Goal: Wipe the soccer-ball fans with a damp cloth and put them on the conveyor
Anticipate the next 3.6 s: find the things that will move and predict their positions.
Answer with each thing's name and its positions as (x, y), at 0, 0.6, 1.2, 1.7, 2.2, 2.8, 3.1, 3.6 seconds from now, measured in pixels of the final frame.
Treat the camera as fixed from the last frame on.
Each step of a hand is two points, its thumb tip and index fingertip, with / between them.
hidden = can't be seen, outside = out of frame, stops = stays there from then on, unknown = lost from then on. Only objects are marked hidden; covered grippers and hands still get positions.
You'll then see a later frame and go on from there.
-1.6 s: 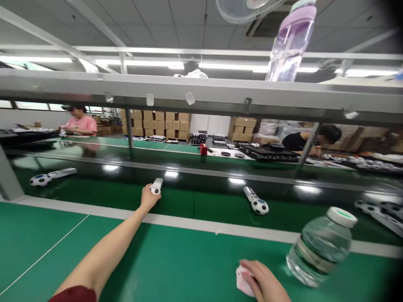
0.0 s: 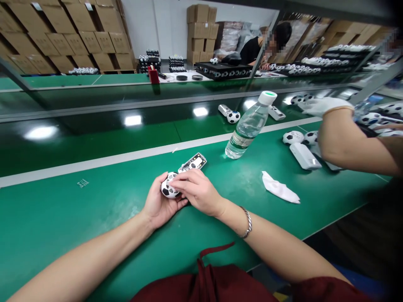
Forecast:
small crumpled pinkish-white cloth: hidden (186, 174) (175, 177) (175, 178) (175, 188) (183, 176) (181, 174) (179, 187)
right hand: (181, 186)/(171, 184) (192, 175)/(186, 172) (178, 184)/(174, 183) (179, 181)/(178, 179) (178, 185)/(178, 182) (185, 178)/(186, 173) (183, 177)/(184, 175) (181, 187)/(178, 184)

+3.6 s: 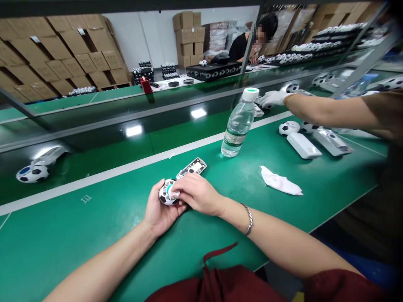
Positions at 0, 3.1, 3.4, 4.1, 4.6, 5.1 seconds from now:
small crumpled pinkish-white cloth: (175, 193) (201, 159) (194, 170) (184, 176) (184, 174) (188, 170)
left hand: (168, 182)/(176, 188) (186, 191)/(173, 168) (181, 189)/(176, 168) (182, 190)/(181, 172) stops
right hand: (177, 193)/(174, 190) (201, 158)/(200, 153) (195, 168)/(190, 164) (187, 181)/(180, 178) (188, 179)/(181, 176) (192, 173)/(186, 169)

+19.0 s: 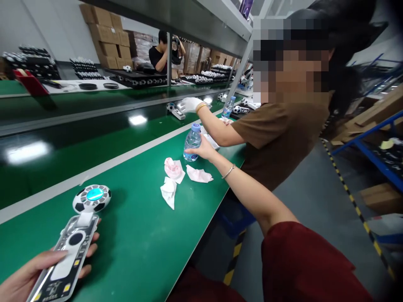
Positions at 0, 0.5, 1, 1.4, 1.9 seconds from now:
white wiping cloth: (199, 174) (194, 175) (118, 178) (99, 197) (113, 183)
right hand: (188, 151)/(195, 137) (190, 172)/(194, 173) (115, 175)/(121, 173) (101, 204)/(99, 204) (111, 183)/(111, 184)

